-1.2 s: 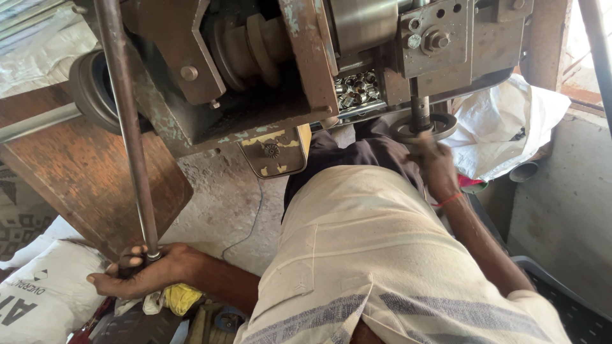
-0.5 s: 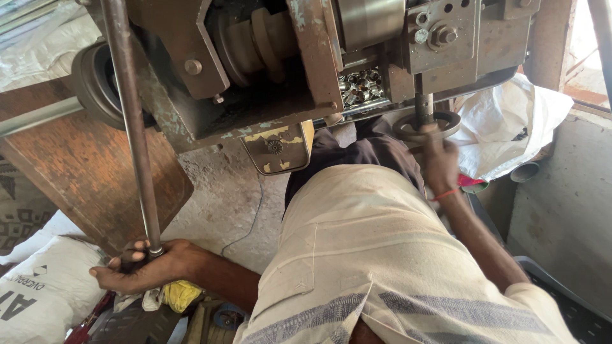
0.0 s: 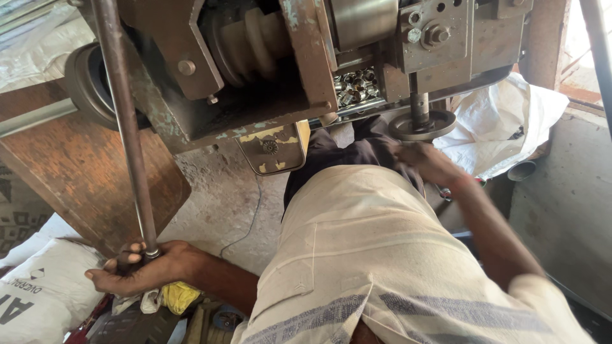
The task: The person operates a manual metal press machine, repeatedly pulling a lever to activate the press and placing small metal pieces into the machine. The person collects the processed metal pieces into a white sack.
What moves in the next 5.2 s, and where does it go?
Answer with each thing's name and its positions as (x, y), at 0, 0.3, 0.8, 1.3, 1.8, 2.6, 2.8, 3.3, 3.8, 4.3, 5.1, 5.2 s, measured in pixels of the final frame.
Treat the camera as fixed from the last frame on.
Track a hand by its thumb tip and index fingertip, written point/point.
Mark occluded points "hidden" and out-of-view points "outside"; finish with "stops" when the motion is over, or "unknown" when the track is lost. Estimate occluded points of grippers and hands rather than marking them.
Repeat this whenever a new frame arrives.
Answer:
right hand: (405, 158)/(398, 165) (414, 139)/(417, 126) (403, 137)/(404, 134) (473, 110)/(438, 118) (388, 138)/(393, 131) (401, 143)/(401, 143) (427, 135)/(419, 131) (472, 117)/(441, 119) (464, 120)/(440, 120) (427, 142)/(418, 144) (417, 136)/(417, 128) (401, 141)/(400, 137)

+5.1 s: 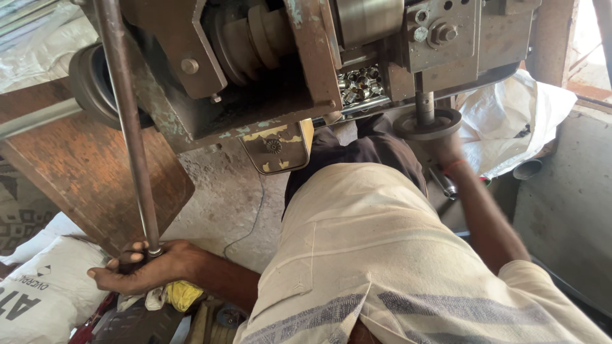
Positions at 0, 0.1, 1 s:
right hand: (421, 136)/(421, 128) (404, 141)/(403, 137) (398, 138)/(396, 143)

